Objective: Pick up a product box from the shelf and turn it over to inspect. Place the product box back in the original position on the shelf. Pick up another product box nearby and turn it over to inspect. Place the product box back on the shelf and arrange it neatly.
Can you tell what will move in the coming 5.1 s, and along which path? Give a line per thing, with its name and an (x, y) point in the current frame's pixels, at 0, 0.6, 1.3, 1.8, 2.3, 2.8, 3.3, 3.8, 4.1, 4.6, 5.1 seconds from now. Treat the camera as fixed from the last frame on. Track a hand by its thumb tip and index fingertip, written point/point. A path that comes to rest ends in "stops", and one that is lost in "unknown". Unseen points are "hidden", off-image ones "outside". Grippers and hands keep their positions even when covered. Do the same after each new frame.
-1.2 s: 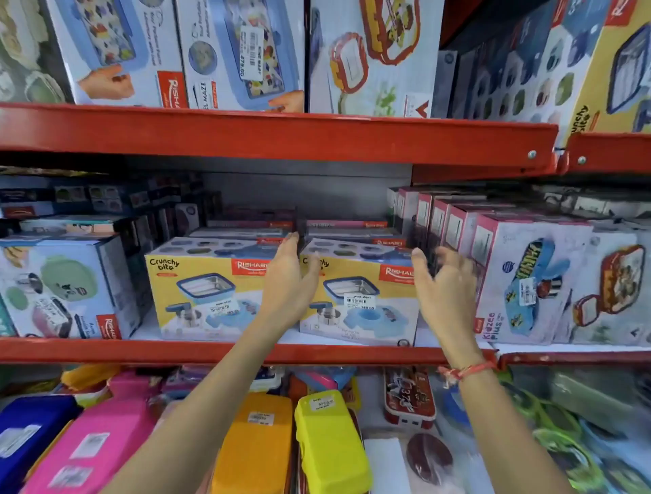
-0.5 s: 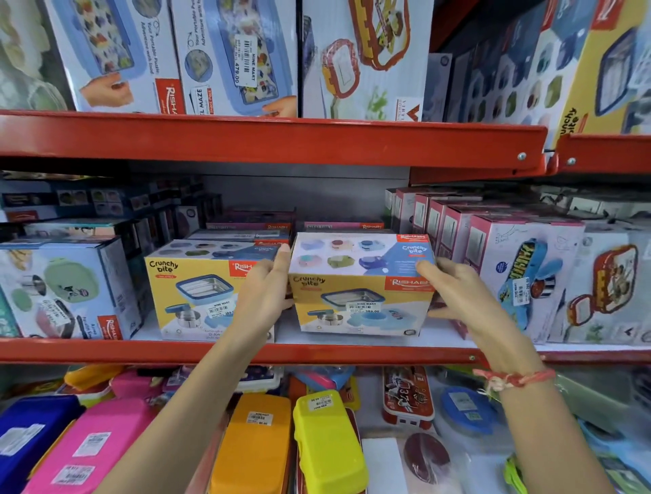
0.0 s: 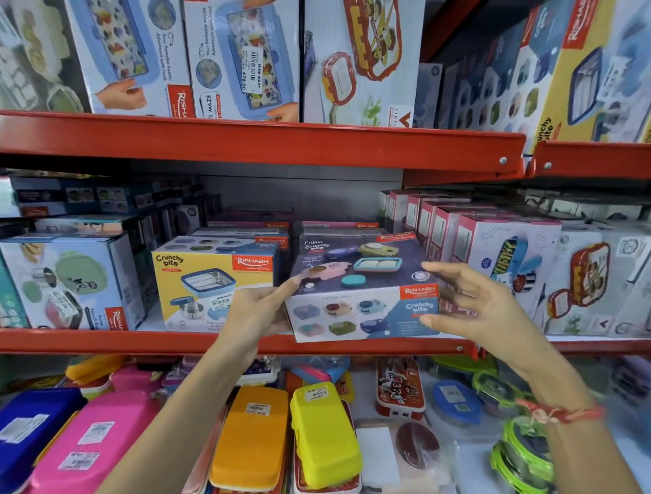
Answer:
yellow and purple Crunchy Bite box: (215, 284) (215, 284) (215, 284) (215, 284) (202, 278) (197, 286) (212, 283) (222, 284) (216, 285) stops
left hand: (301, 279)/(304, 296) (312, 322)/(300, 276) (304, 321)/(292, 286) (173, 249)/(181, 248) (118, 234)/(148, 273) (119, 253)/(144, 271) (154, 296)/(165, 276) (170, 299)/(175, 278) (132, 276)/(170, 278) (119, 280)/(163, 285) (109, 284)/(135, 276)
right hand: (423, 322)/(422, 271) (398, 312)/(425, 264) (394, 314)/(417, 279) (280, 251)/(285, 253) (274, 243)/(266, 263) (258, 270)/(262, 261) (256, 297)/(273, 258) (258, 298)/(279, 268) (260, 282)/(278, 278) (260, 291)/(278, 284) (283, 293)/(286, 287)

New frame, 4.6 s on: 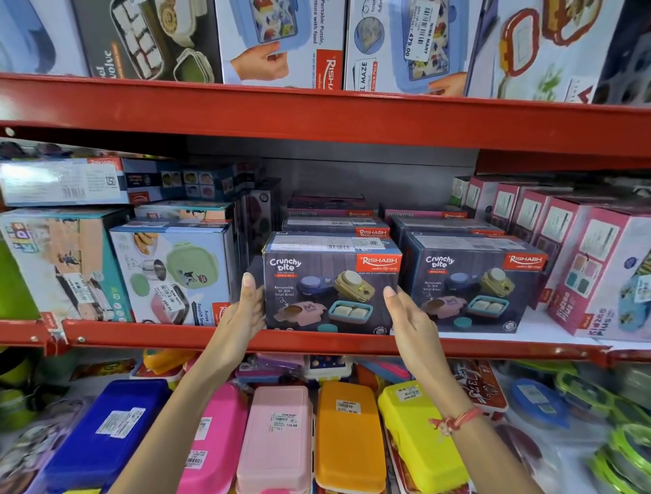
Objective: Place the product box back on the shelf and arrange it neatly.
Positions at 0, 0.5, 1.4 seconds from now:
left hand: (252, 277)/(269, 279) (242, 282)/(260, 272) (459, 290)/(438, 289)
right hand: (390, 290)/(391, 280) (421, 293)/(411, 285) (544, 299)/(545, 284)

